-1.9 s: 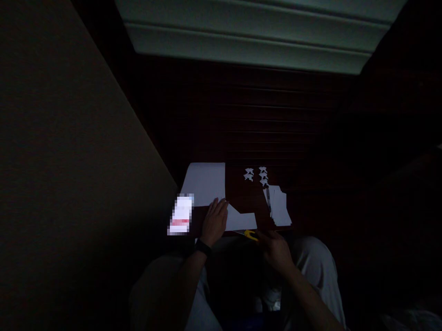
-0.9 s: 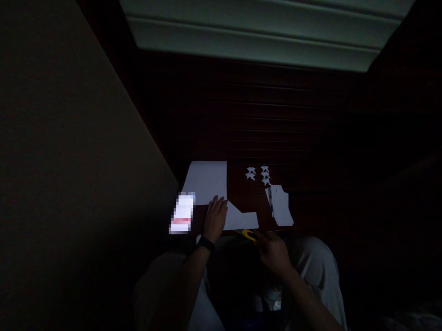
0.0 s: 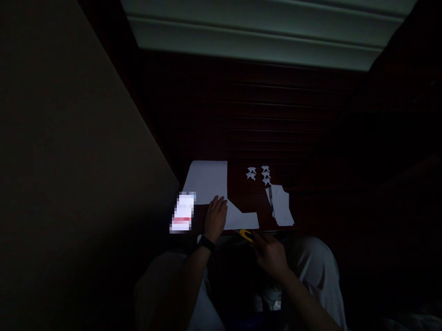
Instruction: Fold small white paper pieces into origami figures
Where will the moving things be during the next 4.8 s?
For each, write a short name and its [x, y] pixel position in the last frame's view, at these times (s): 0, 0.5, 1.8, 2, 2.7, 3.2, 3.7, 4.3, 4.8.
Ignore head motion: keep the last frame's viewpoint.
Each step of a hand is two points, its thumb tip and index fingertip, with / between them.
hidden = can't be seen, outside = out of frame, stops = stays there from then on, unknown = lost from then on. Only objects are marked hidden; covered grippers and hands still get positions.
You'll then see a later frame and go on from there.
yellow utility knife: [247, 236] [247, 236] [248, 236] [248, 236] [249, 237] [251, 242] [262, 225] [271, 220] [256, 225]
folded white origami paper: [235, 218] [237, 219] [237, 219] [237, 219] [236, 219] [237, 219] [228, 210] stops
right hand: [255, 245]/[252, 231] [255, 245]/[252, 232] [257, 245]/[253, 232] [257, 245]/[253, 232] [258, 246]/[254, 233] [261, 250]/[255, 238] [269, 234]/[268, 224] [275, 229]/[276, 219] [262, 235]/[262, 223]

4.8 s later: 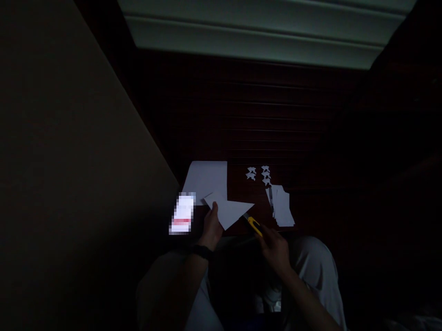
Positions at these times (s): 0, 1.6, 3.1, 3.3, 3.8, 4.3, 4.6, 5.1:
folded white origami paper: [229, 210] [238, 212] [238, 224] stops
left hand: [217, 203]/[222, 203] [217, 209]/[213, 206] [245, 218]/[251, 207] stops
right hand: [261, 236]/[261, 224] [261, 239]/[258, 228] [266, 243]/[261, 230] stops

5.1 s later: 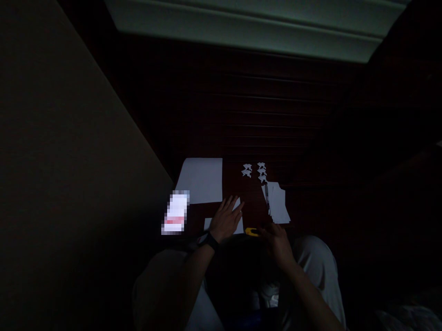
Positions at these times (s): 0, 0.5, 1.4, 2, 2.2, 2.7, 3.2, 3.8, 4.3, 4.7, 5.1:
yellow utility knife: [253, 232] [253, 238] [279, 193] [277, 194] [276, 193] [277, 200] hidden hidden hidden hidden [282, 196]
folded white origami paper: [235, 222] [236, 223] [234, 216] [233, 207] [224, 205] [231, 196] [227, 195] [231, 199] [233, 201] stops
white paper offcut strip: hidden hidden hidden hidden hidden [237, 222] [273, 193] [275, 197] stops
left hand: [242, 214]/[247, 203] [242, 215]/[245, 202] [244, 242]/[244, 214] [231, 215]/[237, 208] [221, 202]/[223, 203] [228, 194]/[226, 192] [219, 188]/[221, 187] [222, 191]/[225, 192] [225, 192]/[227, 193] stops
right hand: [266, 238]/[257, 225] [267, 243]/[258, 232] [275, 198]/[284, 199] [274, 198]/[282, 199] [273, 196]/[282, 197] [242, 212]/[244, 215] [281, 194]/[282, 197] [285, 198]/[283, 198] [285, 201]/[282, 199] [283, 201]/[285, 199] [281, 202]/[284, 206]

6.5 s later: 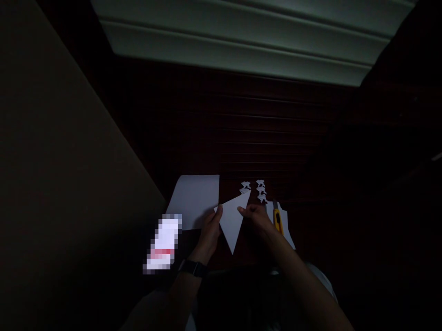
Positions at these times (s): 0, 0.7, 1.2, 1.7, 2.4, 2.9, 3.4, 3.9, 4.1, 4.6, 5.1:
folded white origami paper: [233, 218] [229, 195] [235, 198] [231, 201] [228, 197] [232, 198] [234, 191] stops
left hand: [223, 210]/[228, 208] [227, 196]/[228, 199] [229, 210]/[230, 202] [225, 198]/[224, 197] [213, 190]/[211, 189] [214, 192]/[213, 191] [217, 192]/[216, 192] [214, 192]/[210, 193] stops
right hand: [242, 209]/[244, 214] [242, 188]/[245, 187] [242, 183]/[239, 188] [243, 183]/[236, 188] [242, 196]/[241, 195] [249, 188]/[249, 189] [254, 184]/[251, 186] [250, 190]/[250, 186] stops

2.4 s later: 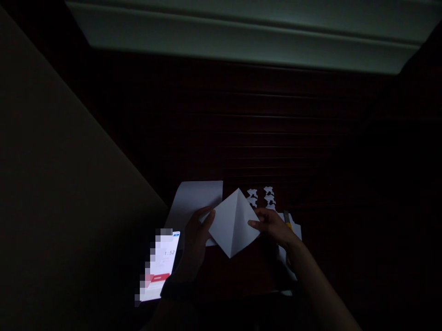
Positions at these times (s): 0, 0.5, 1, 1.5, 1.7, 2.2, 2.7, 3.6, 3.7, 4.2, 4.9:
folded white origami paper: [233, 222] [239, 222] [241, 214] [239, 213] [239, 213] [239, 213] [240, 214] [242, 223] [243, 225] [240, 223] [238, 228]
left hand: [215, 215]/[213, 211] [216, 216]/[216, 212] [220, 219]/[218, 216] [216, 217]/[212, 217] [216, 218]/[212, 216] [215, 218]/[213, 219] [215, 217]/[211, 213] [220, 221]/[221, 217] [223, 225]/[226, 221] [220, 223]/[223, 219] [223, 226]/[228, 221]
right hand: [252, 222]/[250, 218] [260, 209]/[259, 209] [267, 205]/[262, 205] [261, 214]/[261, 205] [263, 211]/[263, 205] [263, 210]/[262, 205] [263, 212]/[262, 207] [263, 219]/[258, 211] [262, 218]/[257, 211] [262, 217]/[258, 209] [255, 228]/[252, 228]

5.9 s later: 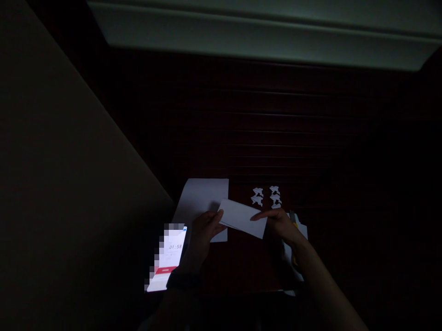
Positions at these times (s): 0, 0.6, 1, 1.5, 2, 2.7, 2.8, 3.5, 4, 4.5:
folded white origami paper: [242, 218] [251, 250] [249, 244] [248, 244] [249, 245] [248, 247] [248, 247] [247, 247] [246, 245] [251, 234]
left hand: [223, 213]/[224, 217] [242, 226]/[242, 220] [242, 224]/[240, 212] [242, 224]/[241, 217] [241, 225]/[241, 218] [241, 223]/[240, 218] [241, 223]/[240, 218] [239, 221]/[237, 216] [239, 221]/[236, 215] [246, 232]/[244, 234]
right hand: [264, 222]/[255, 220] [245, 232]/[243, 217] [246, 225]/[246, 213] [248, 223]/[246, 216] [248, 224]/[247, 216] [247, 223]/[248, 216] [247, 222]/[248, 218] [251, 218]/[254, 225] [251, 218]/[251, 223] [256, 214]/[255, 218]

